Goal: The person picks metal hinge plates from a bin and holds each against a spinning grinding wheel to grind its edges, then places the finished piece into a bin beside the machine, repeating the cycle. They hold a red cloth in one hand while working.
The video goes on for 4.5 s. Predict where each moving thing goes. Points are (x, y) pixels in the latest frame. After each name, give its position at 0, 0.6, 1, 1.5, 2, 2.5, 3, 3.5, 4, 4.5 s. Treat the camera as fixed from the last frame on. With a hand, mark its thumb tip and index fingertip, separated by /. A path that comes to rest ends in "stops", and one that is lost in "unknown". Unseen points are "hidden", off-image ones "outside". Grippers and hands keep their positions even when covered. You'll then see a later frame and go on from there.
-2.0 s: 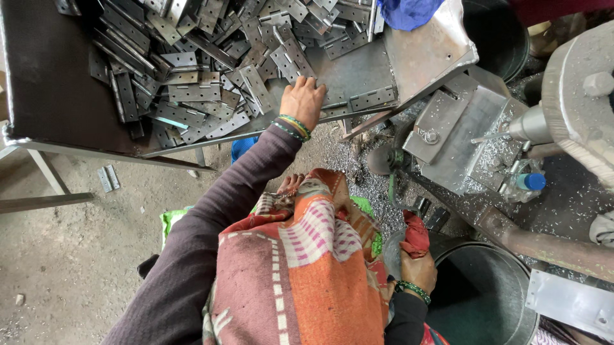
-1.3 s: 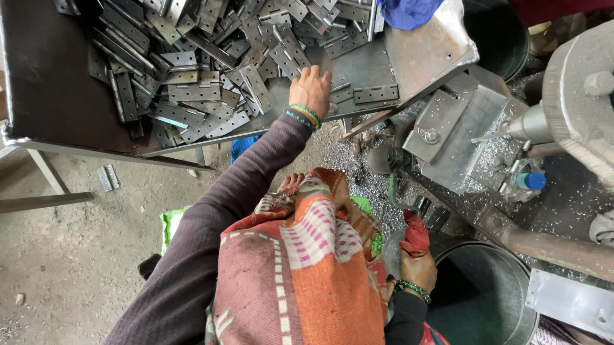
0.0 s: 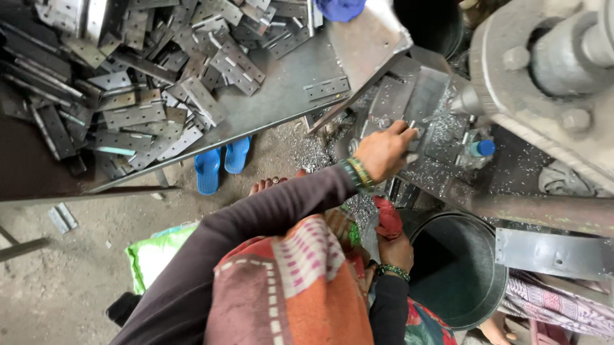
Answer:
steel hinge plate: (408, 137) (413, 134) (413, 137) (411, 136) (412, 133) (415, 121) (417, 108) (425, 102) stops
left hand: (413, 159)/(411, 135) (409, 163)/(406, 131) (396, 156)/(402, 135) (393, 159)/(405, 129) (401, 160)/(408, 129) (402, 150)/(411, 124) (405, 133)/(412, 110) (411, 121)/(421, 101) (411, 121)/(420, 99) (410, 117)/(419, 96)
right hand: (376, 230)/(392, 229) (377, 230)/(387, 234) (388, 237)/(400, 236) (386, 235)/(399, 235) (378, 226)/(387, 229) (375, 228)/(384, 233) (372, 225)/(381, 232) (375, 233)/(387, 243) (385, 234)/(398, 234) (387, 234)/(400, 233)

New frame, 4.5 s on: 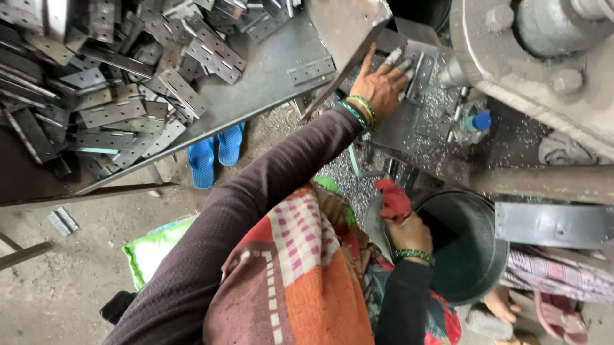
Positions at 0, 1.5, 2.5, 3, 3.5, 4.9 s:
steel hinge plate: (415, 76) (411, 111) (404, 104) (403, 106) (404, 111) (408, 96)
left hand: (401, 95)/(410, 72) (405, 143)/(406, 114) (403, 132)/(403, 97) (392, 139)/(400, 107) (387, 138)/(395, 111) (385, 132)/(397, 108)
right hand: (386, 215)/(398, 214) (371, 211)/(387, 214) (376, 211)/(386, 217) (375, 213)/(386, 218) (379, 216)/(389, 219) (373, 213)/(384, 220)

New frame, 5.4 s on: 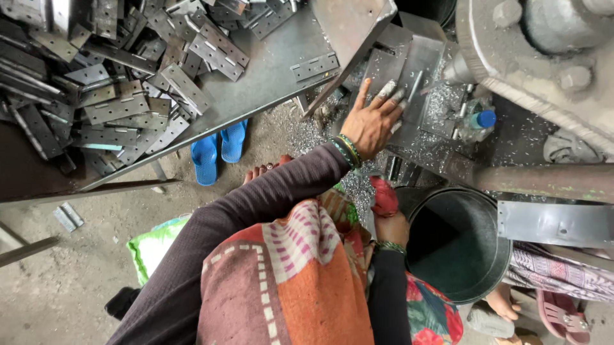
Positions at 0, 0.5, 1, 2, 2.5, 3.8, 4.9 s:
steel hinge plate: (413, 94) (413, 95) (414, 91) (420, 69) (416, 67) hidden hidden
steel hinge plate: (219, 51) (219, 51) (219, 51) (219, 51) (219, 51) (219, 51) (214, 30)
left hand: (393, 124)/(401, 101) (390, 125)/(401, 104) (393, 123)/(401, 99) (401, 115)/(412, 93) (402, 109)/(407, 87) (402, 108)/(408, 84) (255, 41)/(253, 42)
right hand: (378, 209)/(389, 215) (387, 213)/(400, 215) (386, 213)/(397, 214) (379, 207)/(387, 211) (378, 209)/(387, 214) (374, 209)/(386, 210) (374, 208)/(387, 202)

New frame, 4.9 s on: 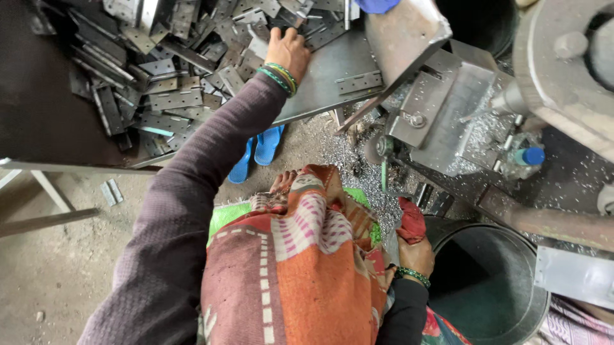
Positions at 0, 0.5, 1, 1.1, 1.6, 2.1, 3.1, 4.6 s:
steel hinge plate: (272, 43) (410, 128) (449, 138) (450, 141) (450, 127) (447, 131) stops
left hand: (306, 56)/(304, 57) (404, 140)/(407, 124) (424, 174)/(440, 147) (441, 171)/(446, 134) (436, 160)/(442, 129) (434, 162)/(441, 137) (443, 162)/(441, 131) (425, 160)/(433, 143)
right hand: (397, 232)/(412, 228) (396, 233)/(411, 233) (397, 232)/(412, 237) (401, 233)/(413, 238) (404, 234)/(413, 242) (403, 235)/(414, 245) (408, 239)/(420, 243) (400, 238)/(409, 244)

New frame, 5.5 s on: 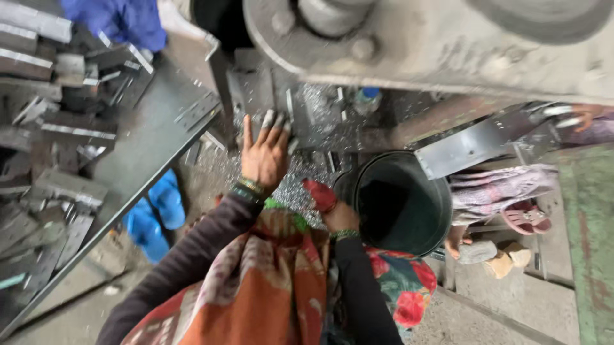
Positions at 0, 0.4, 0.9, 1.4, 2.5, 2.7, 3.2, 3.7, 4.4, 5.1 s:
red cloth-wrapped lever handle: (320, 195) (323, 192) (331, 190) (330, 190) (327, 191) (327, 188) (328, 187) (329, 190) (329, 188) (333, 186)
steel hinge plate: (289, 111) (289, 111) (291, 100) (289, 91) (288, 78) (296, 112) (304, 128) (300, 119) (295, 113) (294, 102)
left hand: (292, 141)/(287, 124) (288, 145)/(287, 122) (287, 139)/(287, 120) (288, 124)/(284, 107) (305, 108)/(283, 71) (310, 148)/(289, 108) (310, 131)/(304, 120) (296, 149)/(288, 114) (291, 134)/(287, 112) (296, 126)/(287, 98)
right hand: (319, 208)/(329, 210) (321, 208)/(335, 204) (327, 207)/(340, 203) (328, 208)/(338, 203) (323, 206)/(335, 201) (324, 204)/(337, 194) (324, 205)/(340, 197) (326, 205)/(337, 197) (327, 203)/(339, 197) (332, 205)/(345, 199)

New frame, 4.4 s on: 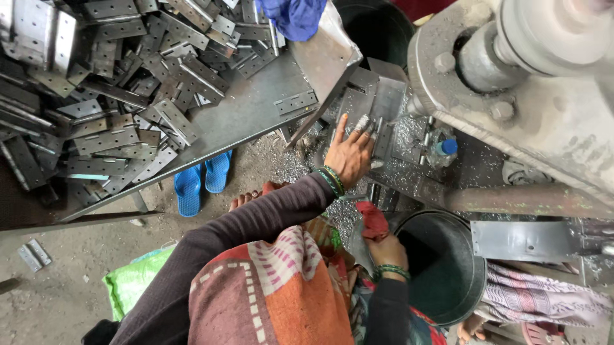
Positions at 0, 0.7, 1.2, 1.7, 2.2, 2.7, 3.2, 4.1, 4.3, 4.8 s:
red cloth-wrapped lever handle: (372, 220) (376, 220) (373, 221) (368, 221) (364, 222) (389, 226) (409, 192) (411, 194) (400, 206) (368, 219)
steel hinge plate: (378, 140) (382, 130) (382, 122) (384, 115) (388, 107) hidden hidden hidden hidden hidden
left hand: (366, 157)/(370, 136) (373, 152)/(377, 124) (367, 143)/(375, 124) (369, 140)/(376, 121) (370, 140)/(377, 126) (351, 190)/(362, 156) (242, 189)/(245, 178) (210, 217)/(216, 202) (207, 211)/(213, 196) (224, 150)/(234, 132)
right hand: (365, 233)/(377, 233) (368, 237)/(381, 237) (365, 236)/(376, 236) (361, 233)/(372, 237) (355, 230)/(364, 236) (430, 260)/(401, 228) (451, 254)/(425, 196) (428, 237)/(413, 207) (419, 259)/(407, 230) (384, 248)/(368, 241)

